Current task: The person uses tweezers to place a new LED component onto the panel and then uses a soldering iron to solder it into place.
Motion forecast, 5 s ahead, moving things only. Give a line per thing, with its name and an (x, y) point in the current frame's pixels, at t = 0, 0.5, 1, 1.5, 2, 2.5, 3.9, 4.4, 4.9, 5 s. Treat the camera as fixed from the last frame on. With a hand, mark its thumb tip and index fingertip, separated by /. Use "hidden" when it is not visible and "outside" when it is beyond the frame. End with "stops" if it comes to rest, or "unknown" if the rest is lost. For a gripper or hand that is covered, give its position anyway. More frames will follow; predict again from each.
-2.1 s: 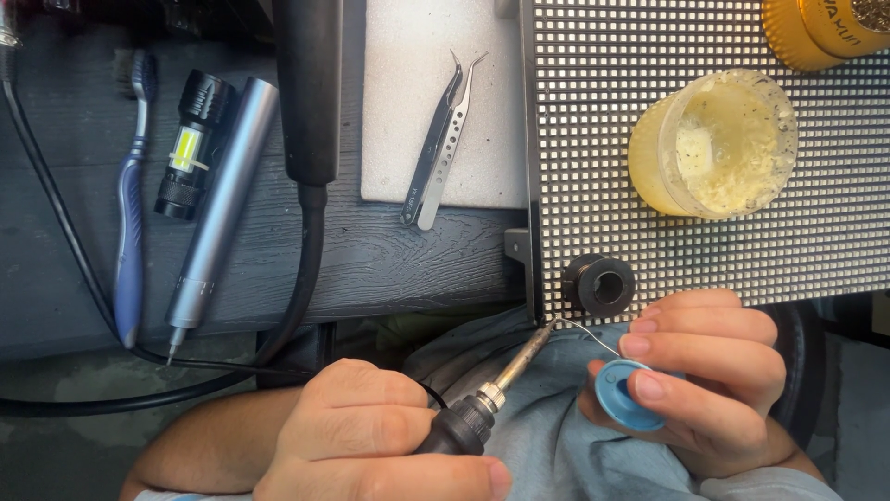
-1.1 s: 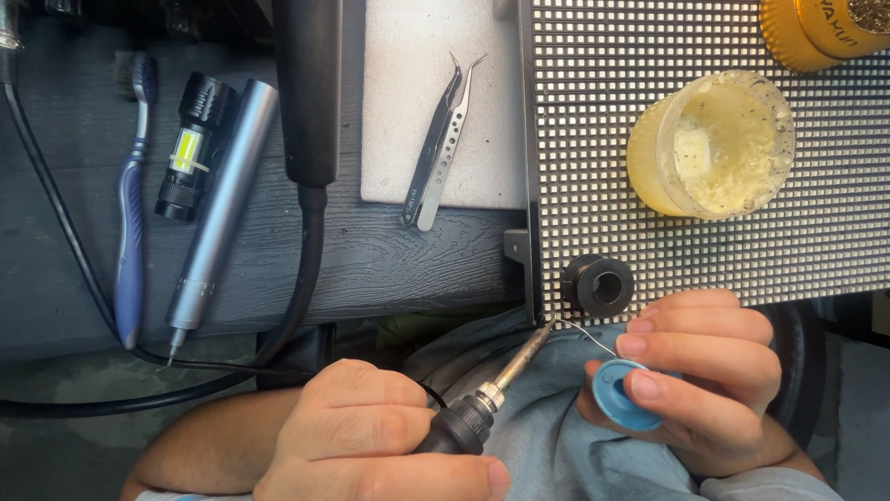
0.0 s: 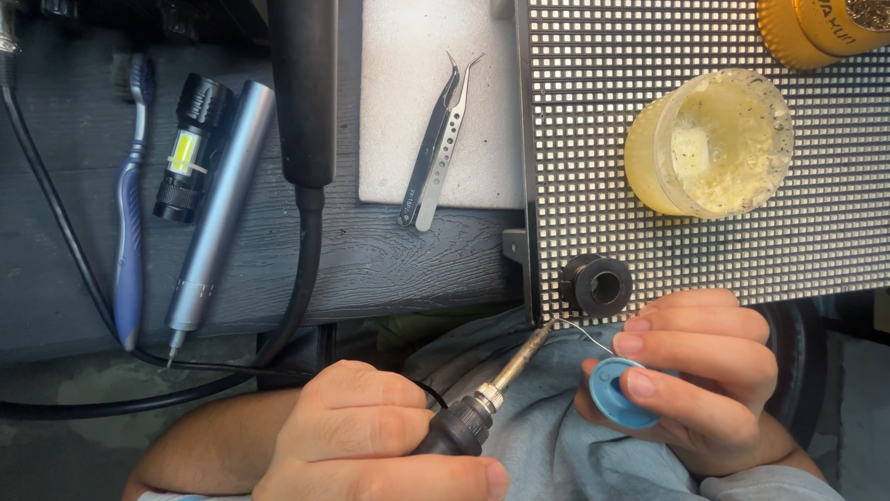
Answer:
left hand: (441, 470)/(483, 462) (438, 474)/(481, 464) (447, 477)/(486, 463) (444, 477)/(479, 468) (448, 473)/(487, 465) (449, 478)/(489, 467) (453, 478)/(486, 467) (450, 484)/(487, 469) (454, 485)/(489, 472) (457, 478)/(492, 472)

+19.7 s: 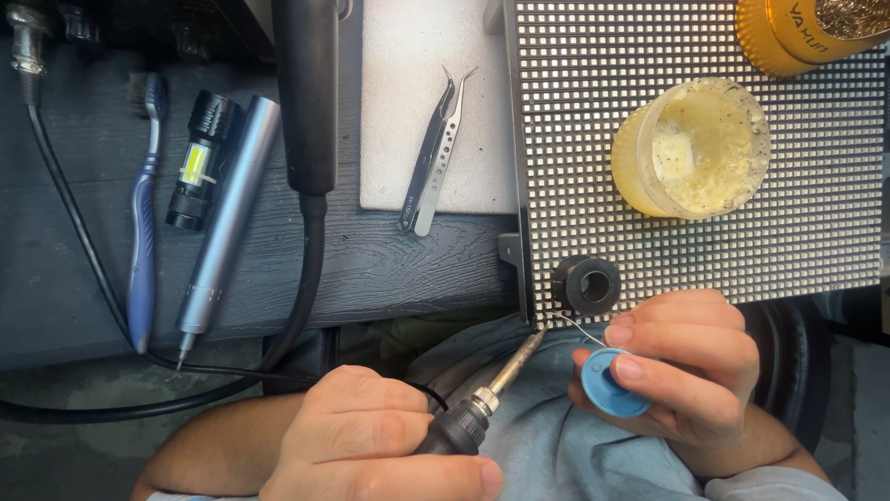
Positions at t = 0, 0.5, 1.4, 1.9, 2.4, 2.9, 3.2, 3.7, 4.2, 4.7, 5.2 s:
left hand: (432, 478)/(476, 464) (446, 476)/(484, 455) (434, 477)/(475, 463) (443, 474)/(484, 458) (445, 472)/(482, 457) (432, 479)/(477, 462) (428, 482)/(477, 467) (453, 475)/(483, 457) (461, 476)/(483, 458) (455, 472)/(481, 457) (428, 480)/(478, 465)

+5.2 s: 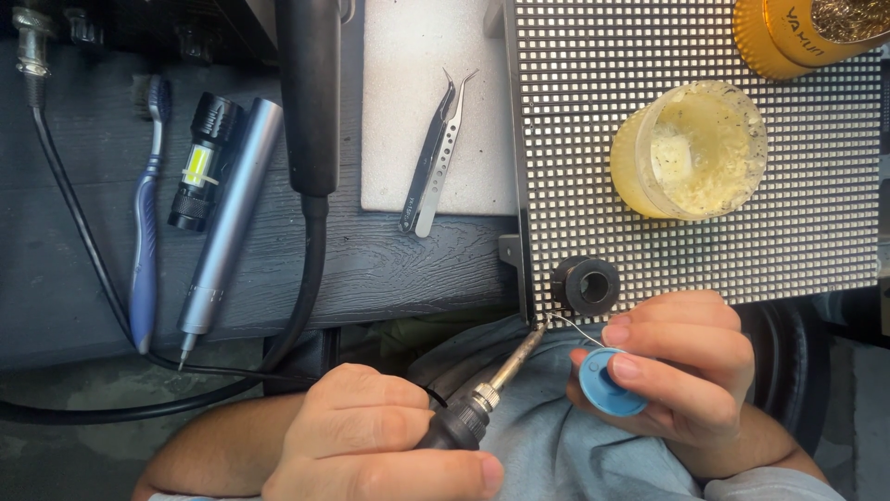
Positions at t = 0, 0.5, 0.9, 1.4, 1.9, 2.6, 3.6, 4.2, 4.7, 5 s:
left hand: (429, 478)/(479, 463) (429, 483)/(477, 464) (450, 474)/(481, 456) (442, 472)/(477, 459) (428, 485)/(475, 466) (451, 474)/(481, 457) (436, 481)/(478, 461) (449, 478)/(481, 460) (429, 482)/(475, 471) (432, 482)/(472, 475)

